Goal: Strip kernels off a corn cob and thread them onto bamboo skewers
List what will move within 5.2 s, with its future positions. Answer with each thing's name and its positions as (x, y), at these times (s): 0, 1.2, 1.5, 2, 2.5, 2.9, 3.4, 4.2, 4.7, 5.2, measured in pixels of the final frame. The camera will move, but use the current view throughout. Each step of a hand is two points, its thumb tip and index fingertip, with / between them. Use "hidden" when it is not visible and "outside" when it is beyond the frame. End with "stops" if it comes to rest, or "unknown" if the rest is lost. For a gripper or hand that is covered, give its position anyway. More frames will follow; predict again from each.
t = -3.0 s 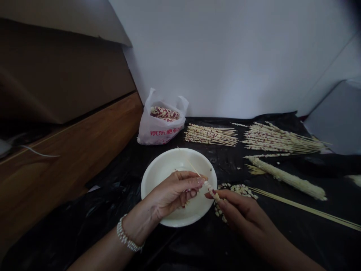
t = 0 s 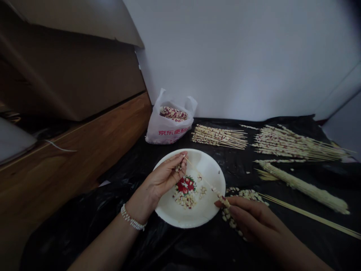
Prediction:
bamboo skewer with corn kernels: (211, 186) (210, 190) (209, 191) (214, 187) (215, 180) (214, 182) (209, 187) stops
handful of corn kernels: (178, 168) (181, 172) (181, 174) (194, 191) (185, 173) (178, 171) (176, 169) stops
left hand: (184, 158)/(186, 153) (186, 161)/(187, 155) (187, 160)/(189, 157) (211, 181)/(213, 180) (191, 170)/(193, 157) (185, 159)/(187, 153) (183, 159)/(184, 152) stops
right hand: (226, 204)/(223, 223) (224, 209)/(211, 210) (222, 210)/(208, 208) (226, 207)/(210, 204) (228, 201)/(214, 195) (228, 204)/(213, 198) (226, 210)/(211, 203) (227, 207)/(213, 202) (224, 209)/(210, 207) (225, 209)/(211, 206)

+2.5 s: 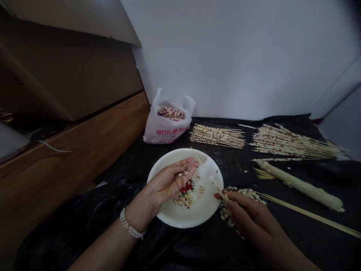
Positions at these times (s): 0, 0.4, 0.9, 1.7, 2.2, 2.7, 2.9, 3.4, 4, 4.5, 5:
bamboo skewer with corn kernels: (213, 179) (211, 181) (206, 187) (208, 185) (207, 187) (207, 187) (207, 188) (207, 189) (207, 189) (212, 178) (210, 181)
handful of corn kernels: (183, 172) (176, 170) (174, 169) (174, 167) (175, 167) (175, 168) (175, 168) (176, 171) (179, 175) (188, 177) (176, 167)
left hand: (188, 170)/(191, 157) (183, 159)/(185, 153) (181, 159)/(181, 152) (178, 157)/(179, 151) (180, 157)/(182, 152) (180, 157)/(181, 151) (181, 158)/(182, 153) (183, 158)/(185, 154) (189, 164)/(192, 162) (195, 178)/(199, 164) (179, 159)/(183, 152)
right hand: (226, 201)/(212, 194) (225, 203)/(210, 197) (224, 209)/(209, 203) (224, 207)/(211, 202) (222, 209)/(208, 206) (222, 208)/(209, 205) (223, 210)/(209, 207) (222, 209)/(208, 206) (222, 211)/(207, 203) (226, 203)/(211, 196) (226, 206)/(211, 198)

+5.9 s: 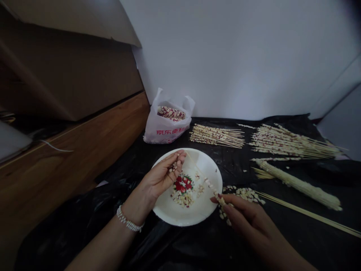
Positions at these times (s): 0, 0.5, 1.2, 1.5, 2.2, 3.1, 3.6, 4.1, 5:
handful of corn kernels: (173, 167) (173, 168) (174, 167) (174, 168) (174, 168) (183, 181) (187, 184) (175, 170) (170, 170)
left hand: (178, 157)/(182, 151) (178, 157)/(180, 151) (179, 156)/(181, 151) (179, 157)/(180, 151) (181, 159)/(183, 151) (196, 168)/(193, 171) (199, 176)/(201, 172) (180, 163)/(183, 153) (176, 156)/(178, 151)
right hand: (222, 205)/(208, 199) (219, 208)/(206, 211) (219, 208)/(207, 208) (219, 207)/(207, 211) (219, 206)/(209, 215) (219, 209)/(207, 211) (222, 205)/(207, 202) (222, 206)/(208, 199) (219, 210)/(204, 207)

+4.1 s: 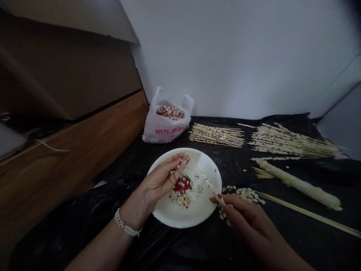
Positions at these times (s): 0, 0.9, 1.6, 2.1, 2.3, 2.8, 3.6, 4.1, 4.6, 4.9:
bamboo skewer with corn kernels: (206, 181) (201, 186) stops
left hand: (180, 163)/(182, 153) (175, 156)/(177, 151) (177, 157)/(180, 153) stops
right hand: (222, 206)/(208, 200) (219, 210)/(204, 208) (218, 210)/(210, 220) (218, 208)/(213, 222) (217, 208)/(215, 225) (219, 208)/(214, 224) (218, 209)/(205, 207) (217, 211)/(203, 211) (218, 219)/(202, 213) (219, 214)/(203, 212)

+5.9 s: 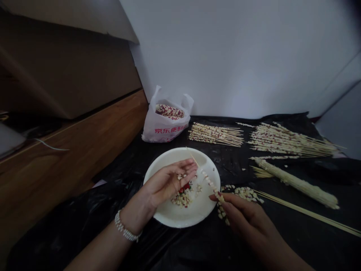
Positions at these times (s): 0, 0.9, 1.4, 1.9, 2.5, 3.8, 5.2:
bamboo skewer with corn kernels: (206, 177) (202, 180) (201, 181) (200, 184) (199, 184) (204, 180) (200, 185)
handful of corn kernels: (181, 176) (172, 164) (171, 159) (171, 168) (171, 169) (177, 171) (171, 169)
left hand: (187, 175)/(190, 158) (175, 161)/(176, 151) (178, 162)/(180, 152) (177, 161)/(181, 152) (179, 160)/(179, 150) (181, 168)/(184, 154) (176, 158)/(177, 151)
right hand: (220, 203)/(208, 205) (219, 206)/(207, 208) (218, 208)/(205, 208) (216, 209)/(205, 212) (215, 210)/(201, 212) (218, 203)/(206, 205) (216, 210)/(204, 210)

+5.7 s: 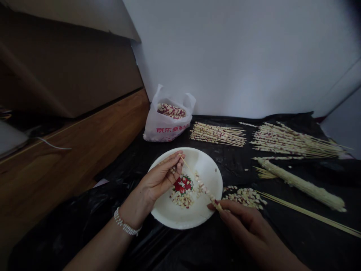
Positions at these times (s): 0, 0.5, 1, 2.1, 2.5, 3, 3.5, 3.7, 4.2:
handful of corn kernels: (173, 169) (172, 170) (173, 170) (182, 178) (175, 167) (174, 168) (175, 167) (173, 168) (172, 168)
left hand: (179, 159)/(180, 152) (179, 160)/(180, 154) (179, 158)/(181, 154) (189, 167)/(194, 163) (175, 177)/(181, 157) (178, 160)/(183, 154) (177, 161)/(180, 152) stops
right hand: (219, 212)/(206, 213) (218, 210)/(203, 211) (218, 211)/(203, 209) (221, 209)/(207, 209) (220, 207)/(208, 208) (221, 209)/(207, 208) (220, 210)/(211, 218) (219, 211)/(208, 214) (219, 212)/(205, 209)

